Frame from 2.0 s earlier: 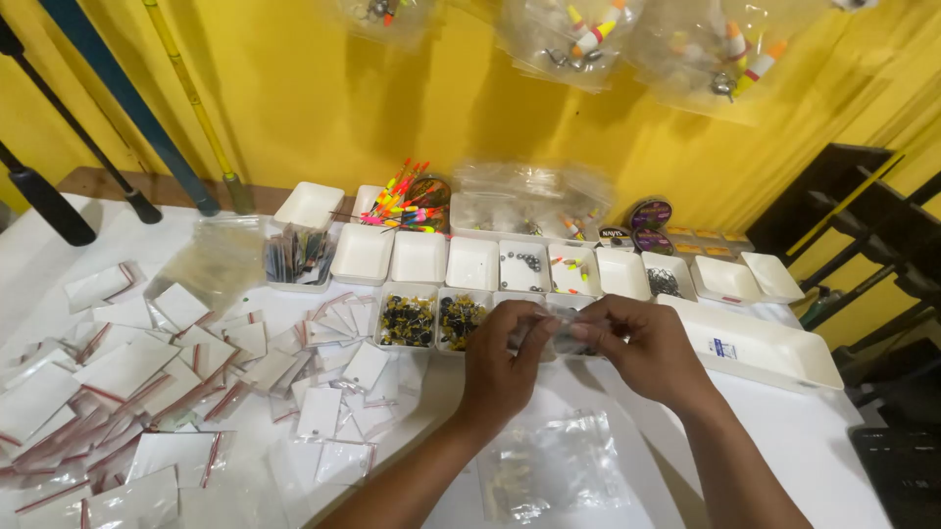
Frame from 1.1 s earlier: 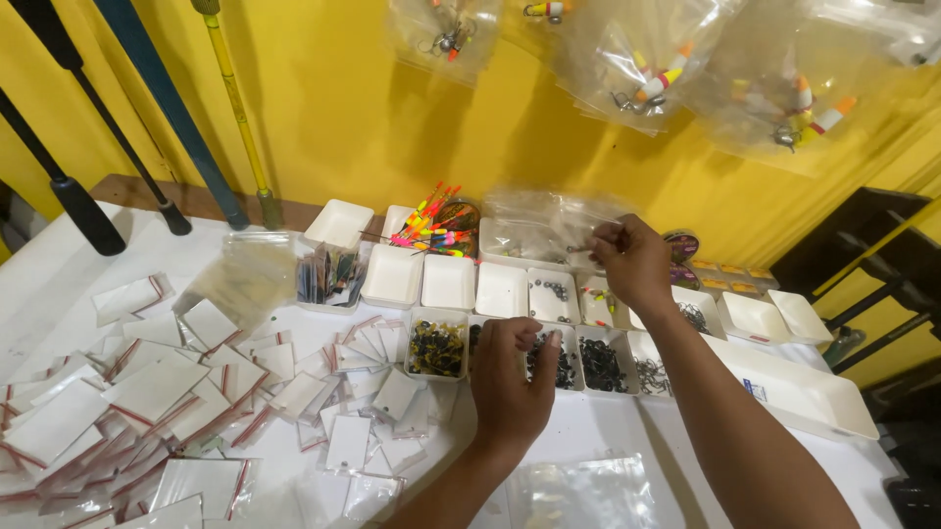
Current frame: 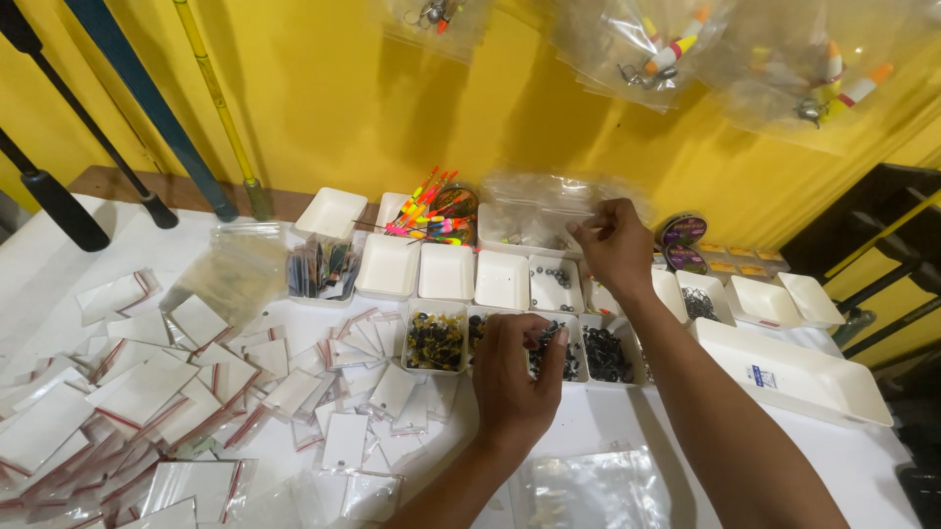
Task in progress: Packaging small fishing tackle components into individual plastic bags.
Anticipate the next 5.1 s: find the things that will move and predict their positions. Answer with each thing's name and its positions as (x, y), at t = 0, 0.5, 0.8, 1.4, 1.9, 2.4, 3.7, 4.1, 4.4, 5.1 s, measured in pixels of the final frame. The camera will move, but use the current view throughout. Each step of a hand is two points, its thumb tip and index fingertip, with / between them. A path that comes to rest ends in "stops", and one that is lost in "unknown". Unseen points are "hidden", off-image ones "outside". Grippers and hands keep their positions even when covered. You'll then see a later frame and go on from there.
small clear zip bag: (591, 492) (591, 492) (591, 492) (613, 498) (600, 454) (584, 360) (581, 354) (574, 360) stops
left hand: (560, 335)/(545, 330) (561, 337)/(548, 335) (577, 343)/(565, 342) outside/(623, 439) (596, 500)/(606, 411) (614, 398)/(583, 321) (609, 388)/(584, 299) (600, 381)/(593, 310) (603, 386)/(594, 303) (596, 383)/(587, 312)
right hand: (572, 224)/(598, 212) (579, 223)/(592, 212) (598, 235)/(624, 209) (630, 306)/(650, 279) (637, 315)/(658, 285) (615, 354)/(609, 335) (611, 343)/(608, 328) (581, 382)/(574, 360) (594, 364)/(590, 371) (589, 383)/(584, 385)

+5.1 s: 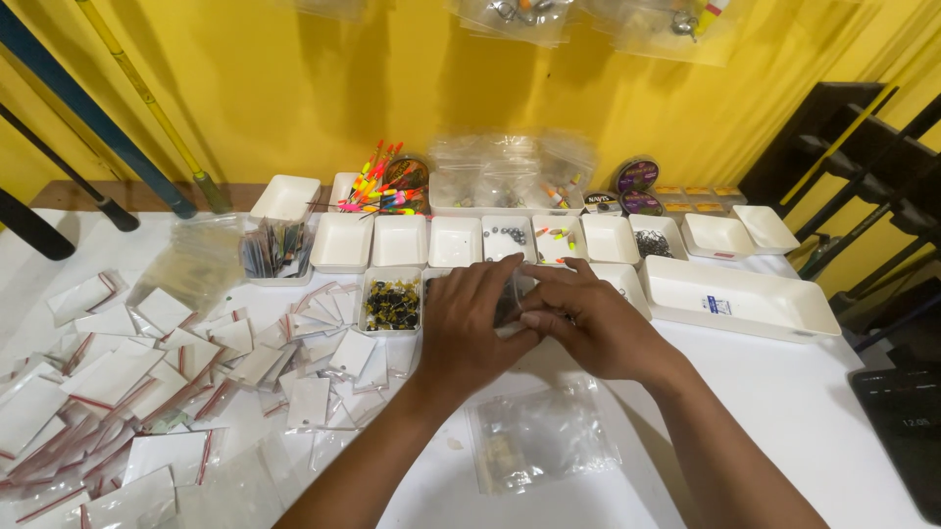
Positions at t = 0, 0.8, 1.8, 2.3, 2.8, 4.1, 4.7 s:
small clear zip bag: (513, 301) (512, 296) (494, 299) (491, 296) (492, 298) (501, 302) (500, 298)
left hand: (539, 322)/(520, 255) (539, 314)/(515, 251) (514, 317)/(471, 262) (514, 308)/(469, 260) (514, 309)/(470, 260) (533, 317)/(484, 265) (532, 317)/(485, 265)
right hand: (527, 320)/(523, 324) (542, 303)/(524, 304) (541, 249)/(539, 241) (530, 242)/(526, 246) (523, 232)/(520, 239) (576, 235)/(570, 233) (569, 239)/(562, 241)

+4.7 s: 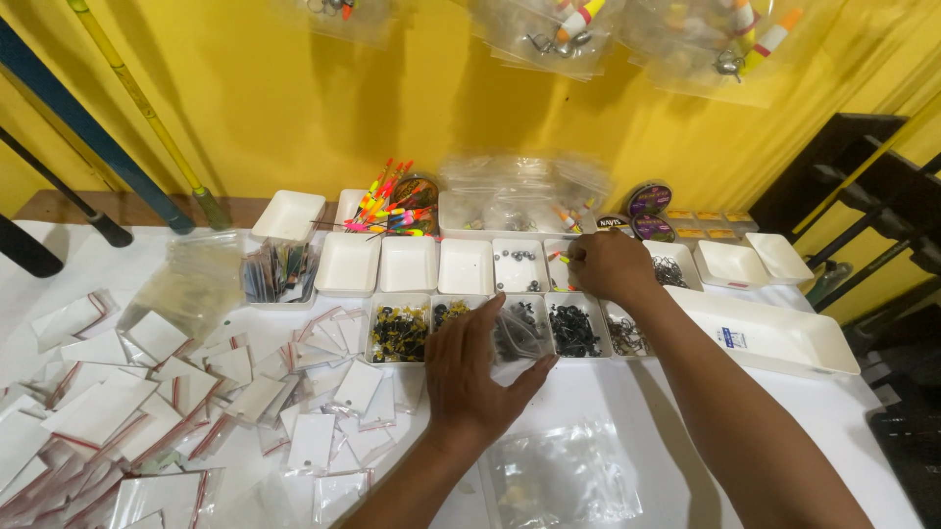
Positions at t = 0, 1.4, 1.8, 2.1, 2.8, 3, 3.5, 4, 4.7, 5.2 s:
small clear zip bag: (518, 334) (526, 345) (534, 343) (535, 345) (537, 351) (539, 355) (538, 354) (534, 347) (511, 339) (514, 340)
left hand: (550, 355)/(502, 299) (562, 374)/(517, 303) (565, 377)/(522, 305) (564, 376)/(522, 306) (568, 382)/(528, 308) (573, 383)/(533, 311) (570, 382)/(531, 314) (569, 378)/(525, 313) (534, 348)/(502, 299) (488, 307)/(494, 306)
right hand: (581, 265)/(573, 266) (605, 311)/(597, 304) (634, 326)/(631, 313) (633, 331)/(628, 321) (648, 309)/(649, 304) (636, 310)/(633, 304) (566, 351)/(570, 339) (554, 340)/(545, 340) (541, 327)/(537, 322) (520, 349)/(521, 320)

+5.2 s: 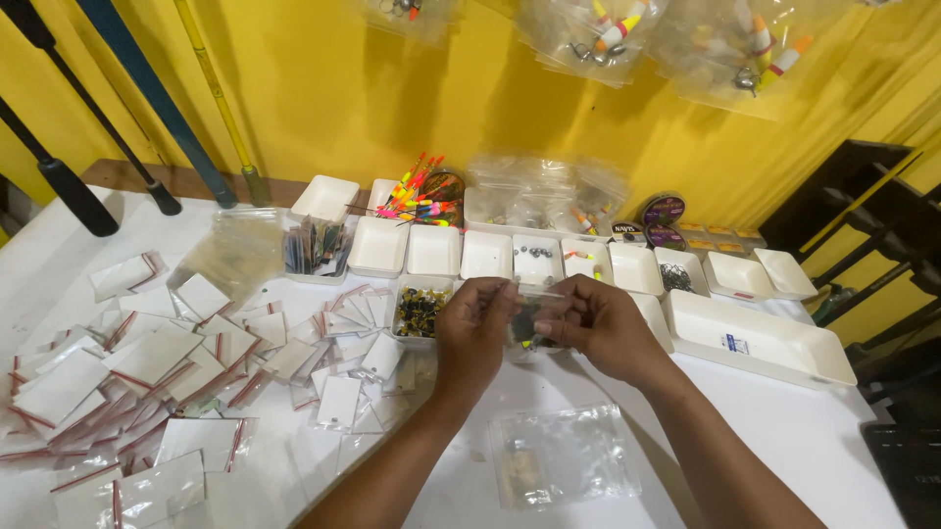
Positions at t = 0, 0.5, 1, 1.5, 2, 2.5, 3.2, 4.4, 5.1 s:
small clear zip bag: (532, 319) (535, 255) (508, 201) (499, 208) (508, 207) (508, 207) hidden hidden hidden
small clear zip bag: (563, 457) (563, 457) (563, 457) (563, 457) (563, 457) (563, 457) (566, 410) (543, 322) (561, 335)
left hand: (509, 288)/(514, 288) (497, 286)/(470, 272) (519, 301)/(507, 292) (521, 302)/(508, 293) (522, 302)/(511, 294) (597, 421)/(585, 367) (573, 407)/(576, 376) (525, 299)/(532, 304) (592, 384)/(568, 287)
right hand: (535, 331)/(537, 305) (554, 227)/(563, 223) (517, 193)/(526, 196) (511, 199)/(520, 196) (513, 191)/(538, 176) (567, 201)/(595, 184) (632, 274)/(653, 256) (591, 348)/(586, 299) (580, 344)/(572, 328)

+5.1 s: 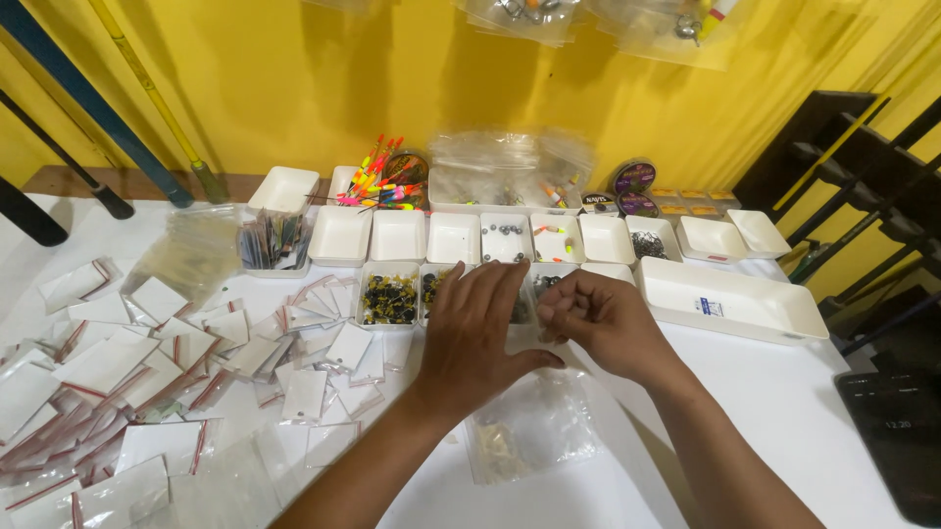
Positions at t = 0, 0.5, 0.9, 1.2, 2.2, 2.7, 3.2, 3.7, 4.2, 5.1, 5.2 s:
small clear zip bag: (528, 313) (524, 302) (526, 323) (524, 326) (529, 334) (524, 332) (507, 305) (506, 298) (502, 300) stops
left hand: (559, 360)/(528, 263) (541, 336)/(519, 264) (545, 347)/(537, 279) (540, 351)/(533, 283) (548, 369)/(540, 292) (550, 363)/(537, 293) (526, 332)/(498, 273) (528, 319)/(492, 277) (519, 326)/(491, 270) (514, 318)/(480, 266) (517, 316)/(478, 267)
right hand: (548, 321)/(539, 305) (552, 302)/(550, 285) (521, 340)/(495, 332) (522, 339)/(502, 345) (512, 380)/(498, 350) (511, 380)/(508, 357) (553, 271)/(548, 257) (522, 261)/(529, 253) (519, 257)/(523, 254) (514, 243)/(510, 233) (512, 257)/(506, 248)

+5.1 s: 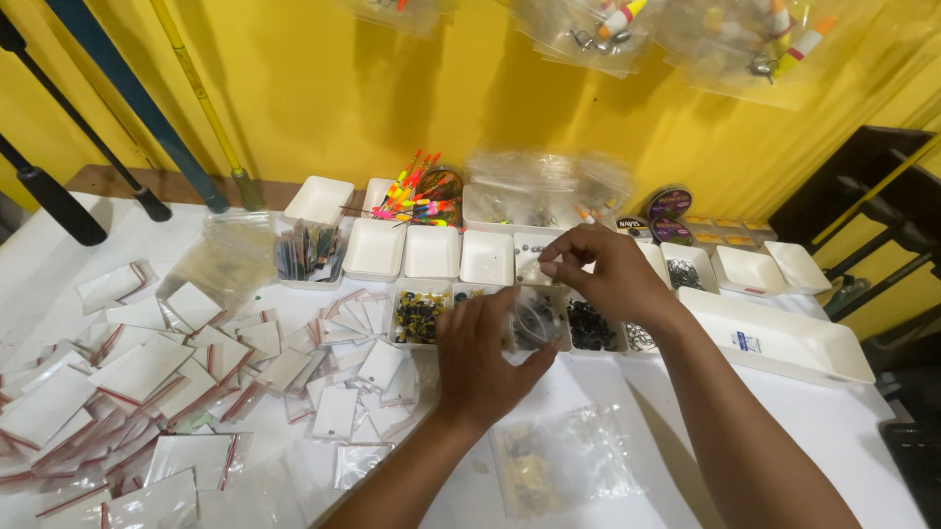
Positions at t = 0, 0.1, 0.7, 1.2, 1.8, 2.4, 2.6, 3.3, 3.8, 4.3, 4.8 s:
small clear zip bag: (531, 323) (531, 323) (535, 327) (536, 331) (538, 328) (540, 328) (540, 328) (543, 332) (544, 335) (562, 357) (559, 354)
tiny yellow and orange float: hidden hidden hidden hidden hidden (573, 256) (582, 249) (561, 323) hidden hidden hidden
left hand: (547, 346)/(516, 291) (550, 344)/(513, 292) (558, 353)/(521, 297) (565, 349)/(526, 305) (559, 354)/(527, 298) (561, 354)/(528, 299) (561, 355)/(528, 297) (569, 356)/(534, 298) (576, 362)/(536, 299) (596, 388)/(565, 318) (590, 382)/(560, 315)
right hand: (550, 269)/(546, 258) (550, 284)/(544, 275) (589, 283)/(583, 274) (578, 286)/(584, 276) (571, 285)/(571, 275) (586, 253)/(587, 246) (599, 254)/(596, 242) (562, 334)/(562, 314) (651, 314)/(644, 302) (640, 335)/(639, 322) (647, 312)/(645, 309)

